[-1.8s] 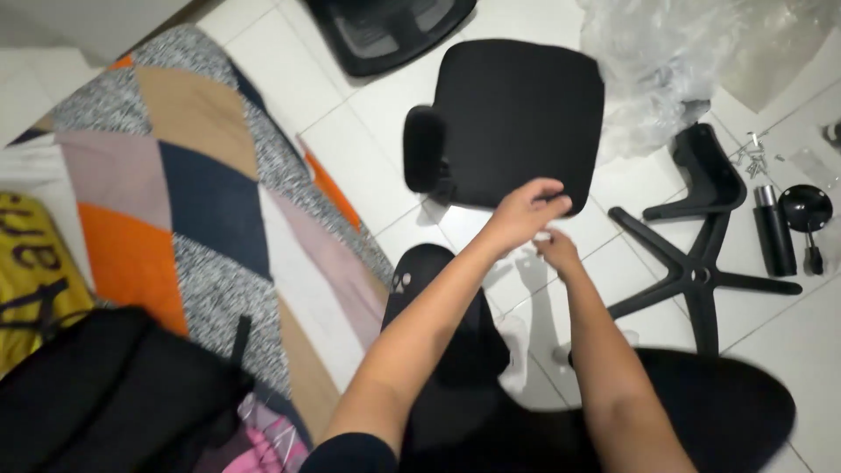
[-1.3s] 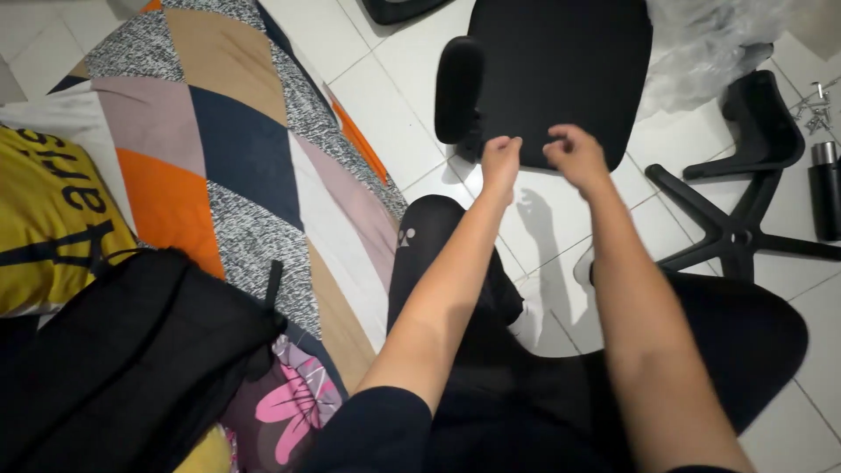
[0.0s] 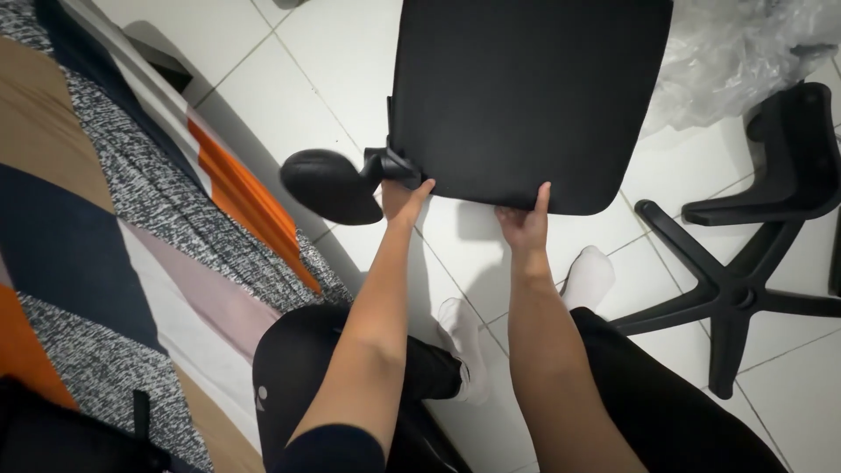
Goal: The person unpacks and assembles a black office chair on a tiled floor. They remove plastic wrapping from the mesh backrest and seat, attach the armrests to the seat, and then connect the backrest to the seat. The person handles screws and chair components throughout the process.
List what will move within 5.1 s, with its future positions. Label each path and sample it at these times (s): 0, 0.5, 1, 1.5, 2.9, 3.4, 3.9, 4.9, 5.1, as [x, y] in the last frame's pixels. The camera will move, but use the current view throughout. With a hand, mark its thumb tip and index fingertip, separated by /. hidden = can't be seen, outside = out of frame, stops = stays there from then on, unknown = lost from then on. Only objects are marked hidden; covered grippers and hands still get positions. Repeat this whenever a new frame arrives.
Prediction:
black padded seat cushion: [528, 81] [528, 93] [534, 100] [549, 99] [517, 123] [504, 147] [505, 152] [494, 180] [494, 180]
black armrest with L-shaped bracket: [361, 173] [322, 145] [327, 103] [292, 114] [284, 121] [239, 190] [242, 157] [219, 188] [222, 191]
left hand: [433, 181]/[395, 165] [412, 188]/[400, 168] [396, 171]/[384, 151] [336, 178]/[367, 161] [343, 190]/[382, 162] [332, 184]/[337, 183] [341, 201]/[353, 168] [313, 193]/[286, 183] [299, 195]/[270, 187]
right hand: [549, 183]/[521, 176] [561, 182]/[552, 177] [593, 161]/[575, 161] [614, 169]/[591, 169] [563, 205]/[542, 202] [538, 228]/[517, 231] [535, 241]/[515, 246] [352, 239]/[346, 220] [373, 227]/[371, 210]

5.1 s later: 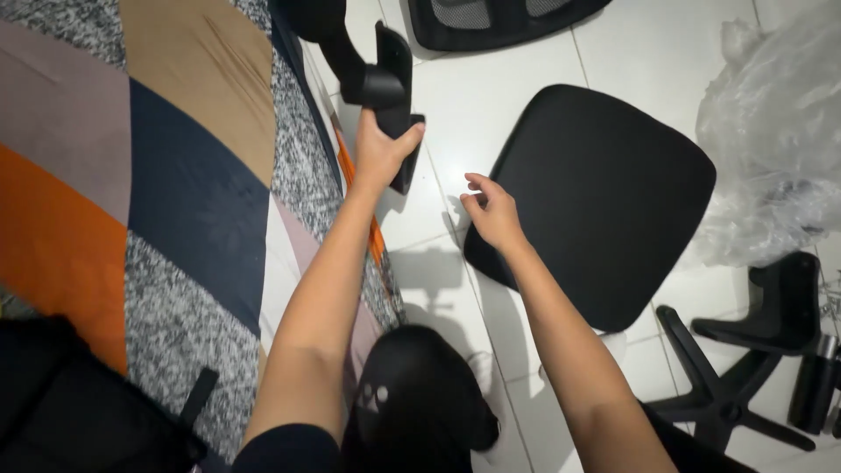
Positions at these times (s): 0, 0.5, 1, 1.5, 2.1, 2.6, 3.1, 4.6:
black armrest with L-shaped bracket: [352, 72] [327, 124] [344, 138] [309, 130] [211, 224] hidden hidden hidden
black mesh backrest: [506, 18] [506, 18] [516, 46] [582, 55] outside hidden hidden hidden
left hand: [423, 126]/[390, 94] [406, 157]/[380, 139] [410, 172]/[386, 155] [365, 187]/[346, 154] [375, 354]/[358, 294] unknown
right hand: [464, 197]/[468, 176] [427, 97]/[443, 63] [436, 74]/[462, 31] [606, 38]/[615, 42] outside unknown

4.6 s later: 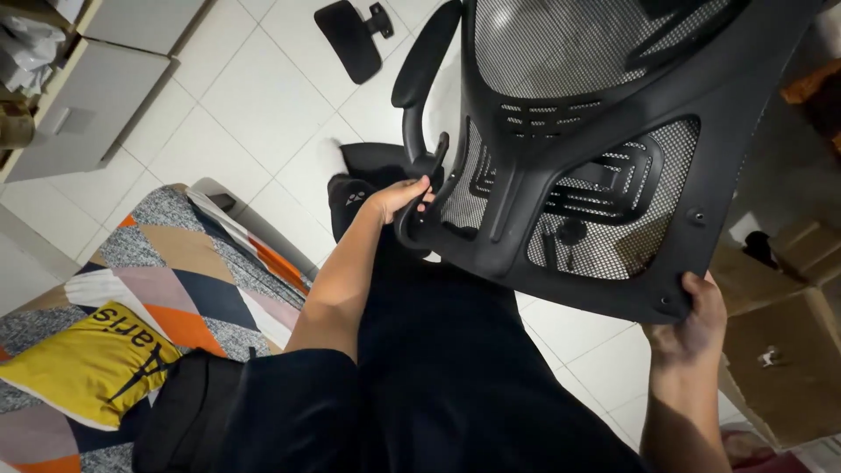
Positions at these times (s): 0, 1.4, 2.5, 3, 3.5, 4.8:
black armrest with L-shaped bracket: [415, 142] [329, 104] [339, 102] [377, 94] [418, 75] [496, 25]
black mesh backrest: [578, 112] [557, 78] [588, 91] [609, 99] [637, 127] [670, 152]
left hand: [429, 176]/[436, 192] [382, 165]/[383, 148] [380, 177]/[384, 156] [400, 158]/[400, 153] [428, 143]/[431, 133] [486, 99]/[482, 97]
right hand: [682, 273]/[670, 247] [640, 221]/[636, 182] [620, 207]/[612, 173] [622, 220]/[620, 192] [621, 245]/[619, 218] [616, 263]/[617, 234]

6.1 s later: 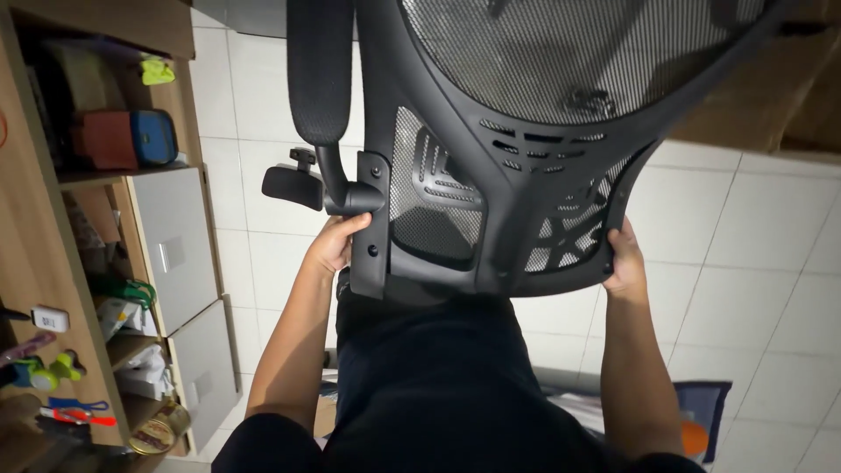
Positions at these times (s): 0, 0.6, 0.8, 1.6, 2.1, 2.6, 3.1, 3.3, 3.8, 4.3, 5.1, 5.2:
black armrest with L-shaped bracket: [334, 173] [326, 181] [326, 193] [337, 234] [392, 244] [414, 294] [411, 334] [407, 358] [434, 372] [457, 316] [420, 274] [417, 269]
black mesh backrest: [545, 118] [496, 133] [499, 145] [475, 167] [562, 222] [575, 287] [562, 289] [541, 289] [533, 267] [543, 215] [486, 195] [485, 189]
left hand: [368, 216]/[373, 207] [363, 227]/[370, 219] [364, 238]/[370, 228] [371, 278]/[381, 269] [414, 292]/[424, 286] [433, 341]/[440, 338] [436, 377]/[442, 371] [439, 395]/[446, 393] [470, 400]/[485, 392] [496, 337]/[497, 327] [455, 281]/[452, 273] [453, 278]/[449, 269]
right hand: [611, 229]/[600, 202] [625, 245]/[619, 220] [623, 248]/[616, 226] [634, 276]/[630, 249] [663, 365]/[659, 339] [659, 424]/[651, 397] [659, 403]/[643, 381] [660, 386]/[641, 367] [687, 333]/[667, 319] [690, 252]/[673, 242] [572, 188]/[559, 184] [570, 187]/[557, 182]

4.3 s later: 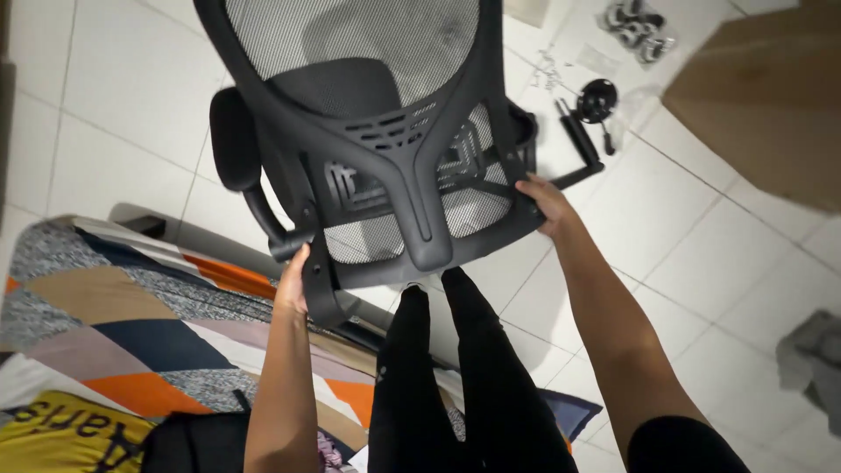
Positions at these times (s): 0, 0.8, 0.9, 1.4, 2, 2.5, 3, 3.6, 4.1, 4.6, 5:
black armrest with L-shaped bracket: [264, 214] [247, 170] [242, 163] [246, 147] [255, 139] [244, 123] [246, 110] [253, 113] [248, 106] [245, 107] [246, 116]
black mesh backrest: [377, 112] [341, 94] [340, 85] [334, 63] [338, 63] [324, 28] [317, 3] [328, 6] outside outside [317, 3]
handful of silver screws: [545, 74] [545, 74] [545, 74] [545, 74] [545, 74] [545, 74] [566, 79] [579, 82] [577, 64] [592, 73] [560, 123]
left hand: [305, 244]/[317, 240] [289, 187]/[294, 182] [287, 183]/[291, 177] [287, 168]/[293, 164] [288, 163]/[297, 164] [275, 147]/[283, 146] [280, 133]/[290, 137] [285, 131]/[298, 143] [279, 130]/[295, 144] [278, 130]/[295, 146] [280, 137]/[291, 141]
right hand: [517, 183]/[507, 173] [441, 113]/[430, 107] [439, 112]/[428, 104] [436, 105]/[428, 97] [447, 107]/[438, 106] [486, 125]/[490, 116] [561, 88]/[569, 80] [579, 76]/[585, 68] [575, 62]/[576, 52] [601, 56]/[601, 54] [566, 107]/[563, 106]

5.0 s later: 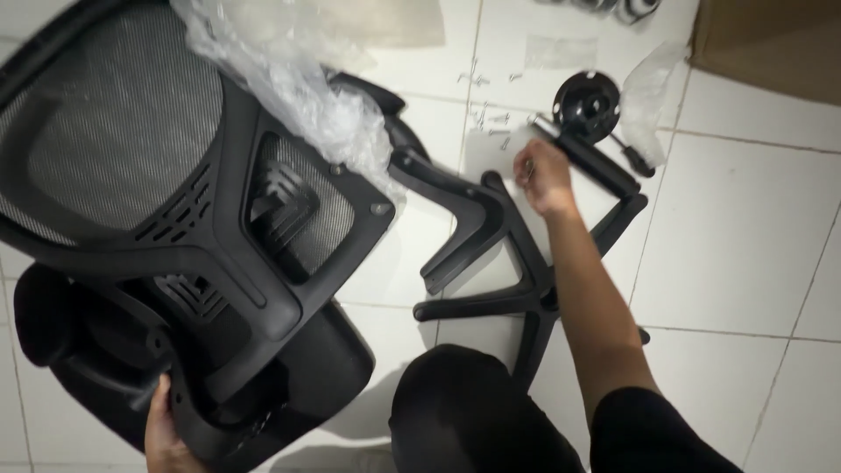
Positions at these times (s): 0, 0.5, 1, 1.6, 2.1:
black armrest with L-shaped bracket: [105, 374] [102, 361] [97, 358] [105, 360] [93, 361]
black mesh backrest: [168, 197] [164, 184] [159, 175] [159, 183] [156, 177]
handful of silver screws: [528, 167] [500, 121] [539, 121] [497, 91] [473, 195]
left hand: [167, 377]/[199, 369] [168, 357]/[207, 358] [163, 349]/[198, 354] [168, 358]/[208, 366] [158, 360]/[192, 358]
right hand: [527, 144]/[522, 146] [490, 124]/[492, 113] [541, 93]/[538, 92] [497, 93]/[497, 91] [466, 178]/[462, 177]

